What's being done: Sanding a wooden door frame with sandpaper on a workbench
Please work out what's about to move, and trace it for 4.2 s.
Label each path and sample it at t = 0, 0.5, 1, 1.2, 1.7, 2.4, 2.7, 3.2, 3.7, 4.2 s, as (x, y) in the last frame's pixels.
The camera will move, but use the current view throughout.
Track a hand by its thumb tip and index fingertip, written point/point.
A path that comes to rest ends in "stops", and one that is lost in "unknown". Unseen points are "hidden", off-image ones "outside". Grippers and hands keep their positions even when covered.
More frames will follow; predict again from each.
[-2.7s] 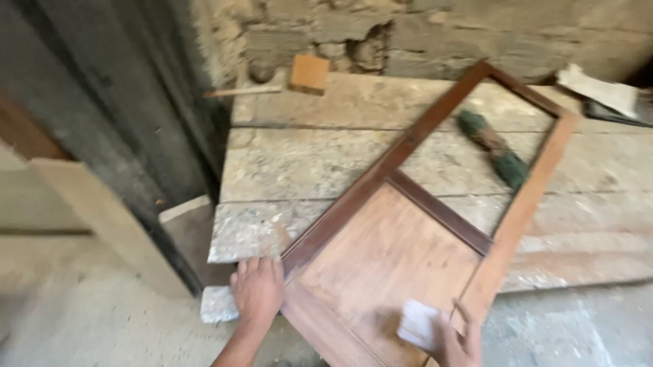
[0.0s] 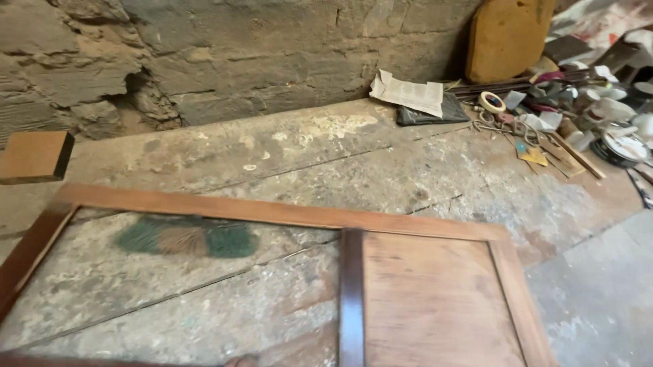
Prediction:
wooden door frame with panel: hidden (246, 295) (253, 280) (256, 275) stops
folded piece of sandpaper: hidden hidden (469, 238) (436, 249) (379, 288) (391, 293) (430, 297) (454, 302) (421, 275) (419, 273)

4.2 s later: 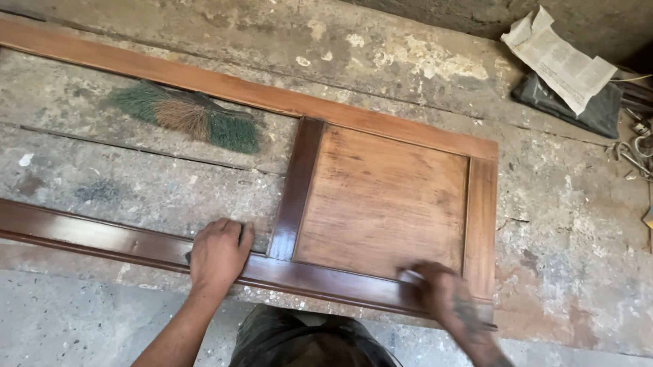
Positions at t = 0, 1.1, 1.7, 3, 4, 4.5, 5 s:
folded piece of sandpaper: (410, 276) (379, 274) (387, 279) (302, 259) (297, 264) (300, 260) (325, 266)
right hand: (408, 283)/(401, 269) (383, 279)/(369, 266) (382, 283)/(375, 275) (307, 261)/(300, 263) (305, 258)/(301, 272) (310, 253)/(300, 267) (328, 271)/(320, 268)

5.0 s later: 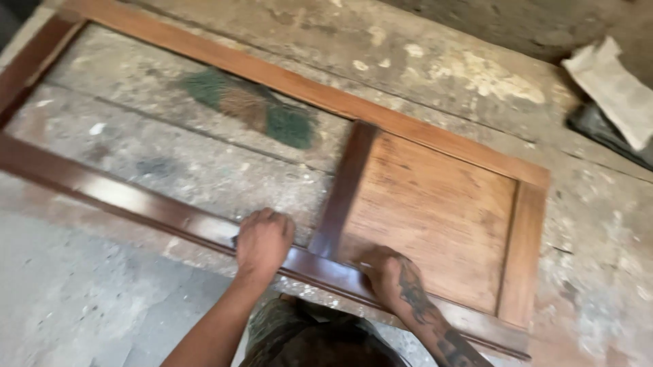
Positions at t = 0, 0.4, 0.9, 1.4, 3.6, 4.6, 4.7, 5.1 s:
folded piece of sandpaper: (365, 267) (471, 304) (491, 313) (469, 309) (407, 297) (341, 274) (313, 260) (315, 257)
right hand: (368, 273)/(360, 269) (473, 305)/(468, 307) (496, 315)/(482, 307) (481, 322)/(470, 304) (382, 300)/(381, 290) (332, 287)/(322, 280) (304, 273)/(295, 266) (309, 276)/(298, 268)

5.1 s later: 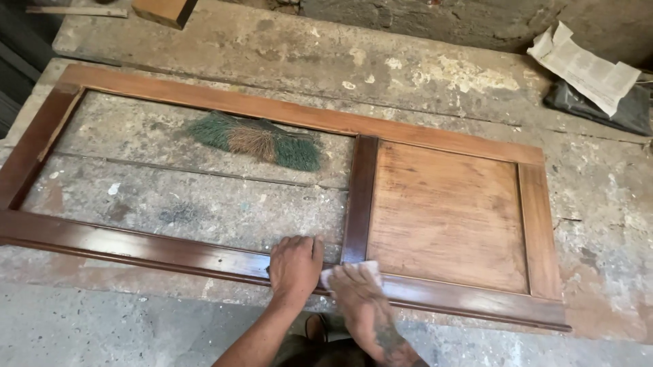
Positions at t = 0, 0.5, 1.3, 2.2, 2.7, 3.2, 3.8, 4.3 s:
folded piece of sandpaper: (352, 275) (353, 277) (352, 278) (363, 279) (455, 290) (425, 289) outside (558, 323)
left hand: (320, 241)/(313, 255) (318, 243)/(312, 256) (319, 241)/(313, 256) (319, 242)/(311, 256) (321, 243)/(312, 261) (322, 242)/(310, 258) (408, 318)/(407, 313) (396, 267)/(394, 266)
right hand: (351, 295)/(338, 289) (348, 295)/(340, 286) (345, 295)/(337, 284) (357, 297)/(346, 285) (448, 301)/(436, 287) (419, 308)/(411, 294) outside (565, 324)/(554, 319)

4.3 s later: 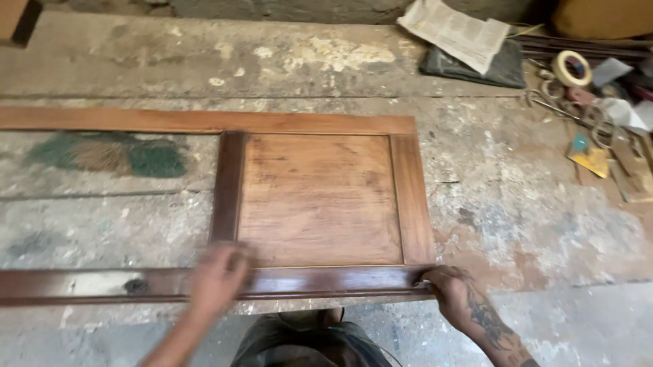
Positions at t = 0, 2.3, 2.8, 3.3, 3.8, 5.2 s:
folded piece of sandpaper: (423, 283) (383, 294) (243, 307) (274, 315) (367, 299) (391, 286)
left hand: (248, 259)/(247, 259) (178, 263)/(177, 266) (179, 265)/(174, 270) (179, 264)/(176, 267) stops
right hand: (428, 283)/(421, 280) (371, 317)/(363, 298) (249, 329)/(248, 306) (274, 328)/(267, 316) (350, 307)/(343, 291) (368, 297)/(378, 280)

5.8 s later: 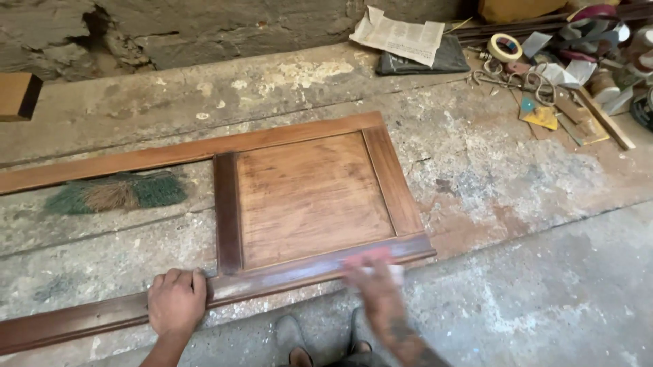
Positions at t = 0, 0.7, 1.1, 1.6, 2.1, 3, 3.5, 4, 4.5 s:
folded piece of sandpaper: (371, 265) (416, 285) (302, 339) (203, 306) hidden hidden hidden hidden hidden
left hand: (195, 273)/(190, 281) (200, 267)/(200, 269) (307, 321)/(322, 302) (251, 303)/(236, 276) (367, 267)/(354, 246) (250, 275)/(235, 261) (322, 282)/(311, 258) (433, 262)/(427, 241) (418, 250)/(403, 227)
right hand: (356, 271)/(357, 265) (418, 285)/(424, 270) (310, 335)/(317, 281) (405, 218)/(408, 201) (402, 207)/(416, 197) (400, 203)/(410, 204) (402, 203)/(426, 213) (395, 207)/(412, 203) (395, 208)/(411, 205)

